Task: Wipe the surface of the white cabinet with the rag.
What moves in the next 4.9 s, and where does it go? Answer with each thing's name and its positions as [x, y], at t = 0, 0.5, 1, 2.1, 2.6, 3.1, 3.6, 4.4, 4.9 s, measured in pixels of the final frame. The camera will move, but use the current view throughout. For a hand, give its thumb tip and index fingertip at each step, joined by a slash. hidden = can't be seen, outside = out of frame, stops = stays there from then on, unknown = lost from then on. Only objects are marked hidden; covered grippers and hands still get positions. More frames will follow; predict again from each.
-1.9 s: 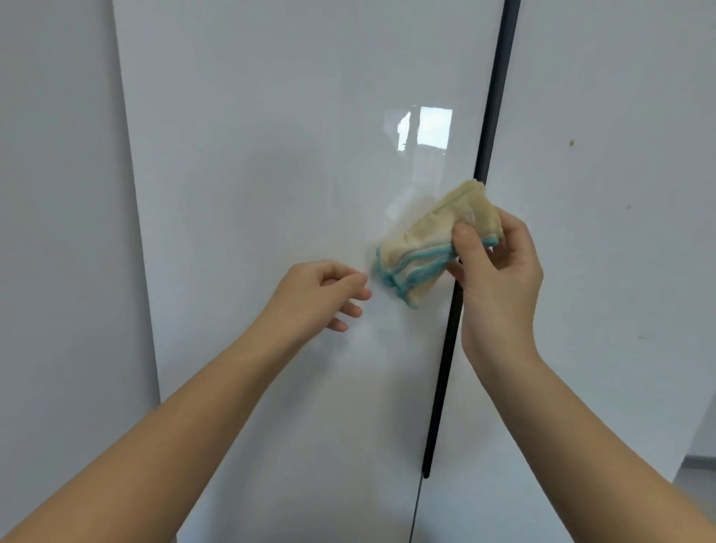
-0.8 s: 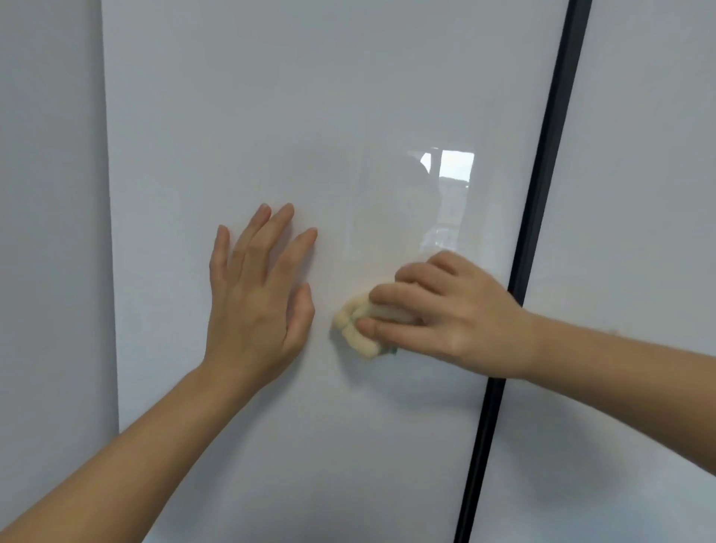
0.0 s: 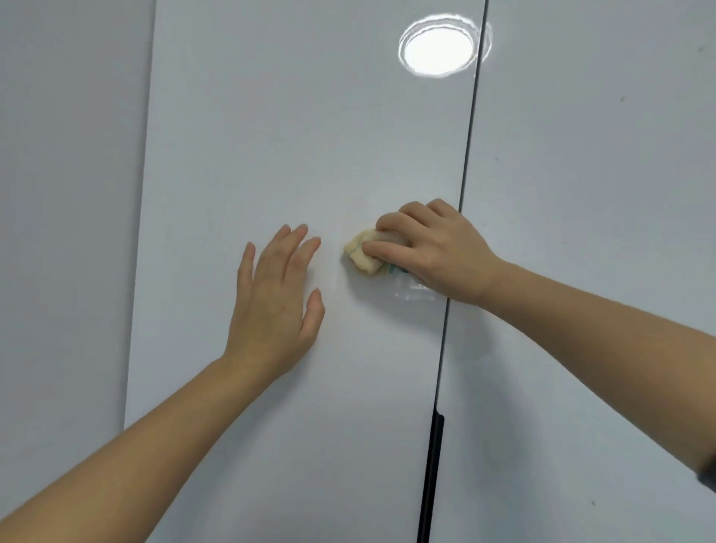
pale yellow rag with teal trim: [371, 251] [476, 46] outside outside outside outside outside outside outside
left hand: [311, 290]/[311, 242] [408, 186]/[401, 136] [473, 52]/[465, 1] [468, 48]/outside [465, 49]/[478, 6] [465, 48]/[477, 7] [467, 48]/[478, 7] [470, 55]/[447, 6] [462, 58]/[444, 14]
right hand: [406, 233]/[379, 240] [506, 56]/[489, 33] outside outside outside outside outside [533, 6]/outside outside

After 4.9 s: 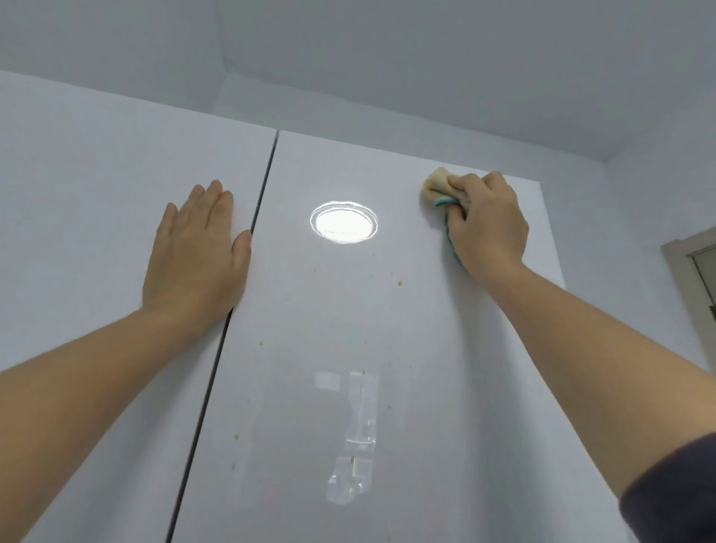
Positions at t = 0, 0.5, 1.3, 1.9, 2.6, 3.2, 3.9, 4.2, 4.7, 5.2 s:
pale yellow rag with teal trim: [444, 191] [525, 212] [234, 187] [354, 216] [534, 246] [514, 248] [272, 232] [249, 300] [268, 251] [266, 260]
left hand: [236, 231]/[220, 192] [235, 231]/[219, 193] [215, 229]/[207, 191] [227, 244]/[231, 206] [221, 262]/[222, 225] [219, 267]/[222, 222] [197, 264]/[227, 222] [188, 283]/[214, 234] [207, 297]/[211, 249] [208, 298]/[210, 248]
right hand: [461, 204]/[455, 185] [541, 231]/[541, 209] [258, 202]/[239, 172] [379, 233]/[364, 207] [547, 264]/[551, 246] [524, 269]/[528, 243] [296, 266]/[278, 223] [290, 309]/[248, 286] [307, 257]/[272, 233] [291, 266]/[269, 245]

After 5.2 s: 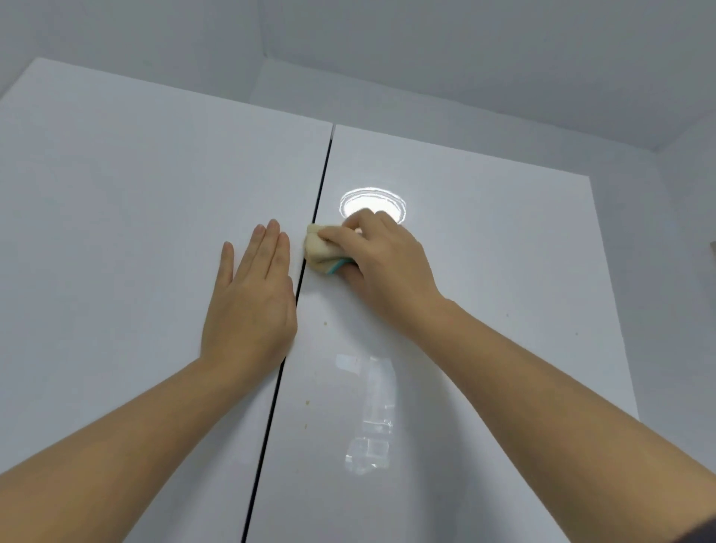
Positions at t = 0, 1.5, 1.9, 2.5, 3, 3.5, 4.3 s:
pale yellow rag with teal trim: [328, 249] [462, 340] [508, 272] [561, 265] [546, 314] [470, 377] [407, 283]
right hand: [350, 254]/[330, 234] [492, 338]/[458, 319] [534, 289]/[508, 254] [576, 279]/[561, 248] [574, 328]/[547, 293] [508, 378]/[469, 351] [428, 297]/[403, 267]

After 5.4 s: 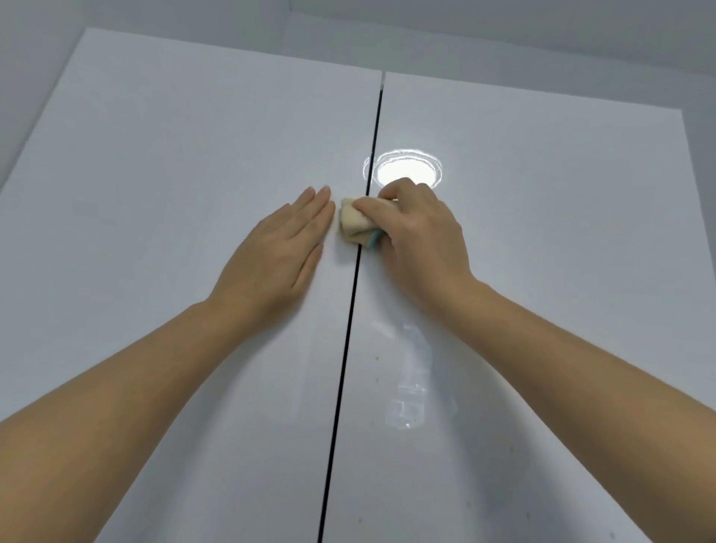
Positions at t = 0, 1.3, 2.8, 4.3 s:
pale yellow rag with teal trim: [364, 221] [393, 340] [535, 376] [639, 459]
left hand: [317, 240]/[328, 202] [311, 395]/[311, 338] [319, 411]/[326, 349] [320, 407]/[325, 350]
right hand: [390, 226]/[361, 205] [430, 343]/[394, 319] [573, 389]/[532, 352] [691, 479]/[633, 435]

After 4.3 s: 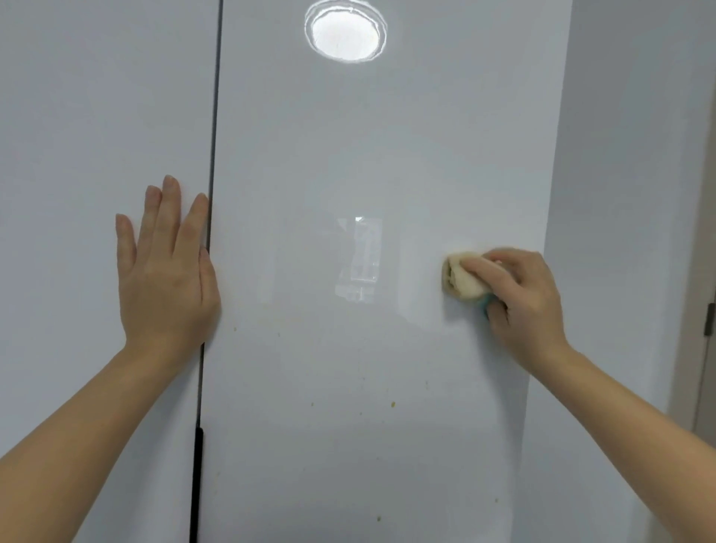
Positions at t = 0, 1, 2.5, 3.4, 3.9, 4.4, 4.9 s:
pale yellow rag with teal trim: [467, 277] [402, 292] [278, 326] [217, 350] [230, 453] [218, 478] [214, 453]
left hand: [190, 246]/[189, 195] [190, 247]/[189, 194] [172, 242]/[190, 194] [171, 242]/[192, 203] [172, 324]/[178, 269] [175, 380]/[170, 323] [177, 387]/[172, 331]
right hand: [496, 285]/[466, 260] [435, 302]/[404, 272] [311, 317]/[279, 306] [260, 333]/[222, 326] [265, 425]/[231, 430] [248, 454]/[219, 458] [241, 434]/[229, 443]

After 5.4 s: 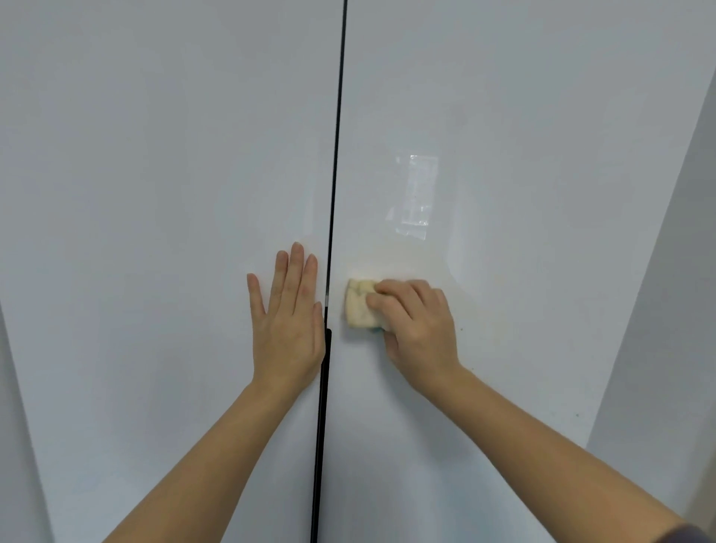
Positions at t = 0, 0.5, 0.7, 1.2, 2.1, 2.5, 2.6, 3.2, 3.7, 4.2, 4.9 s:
pale yellow rag with teal trim: [365, 303] [400, 325] [407, 372] [432, 394] [488, 416] [537, 375] [538, 416] [548, 441] [527, 444] [483, 444] [427, 405]
left hand: [310, 301]/[304, 255] [320, 310]/[306, 263] [329, 320]/[312, 277] [328, 318]/[308, 278] [328, 319]/[308, 279] [328, 318]/[307, 279] [327, 319]/[307, 279] [326, 318]/[307, 279] [323, 317]/[307, 278] [325, 317]/[306, 278] [323, 323]/[310, 280]
right hand: [394, 302]/[377, 295] [424, 324]/[407, 318] [431, 353]/[417, 358] [454, 374]/[442, 382] [508, 401]/[493, 404] [561, 377]/[546, 368] [562, 406]/[543, 404] [571, 435]/[553, 430] [547, 434]/[532, 431] [506, 431]/[487, 435] [453, 401]/[434, 399]

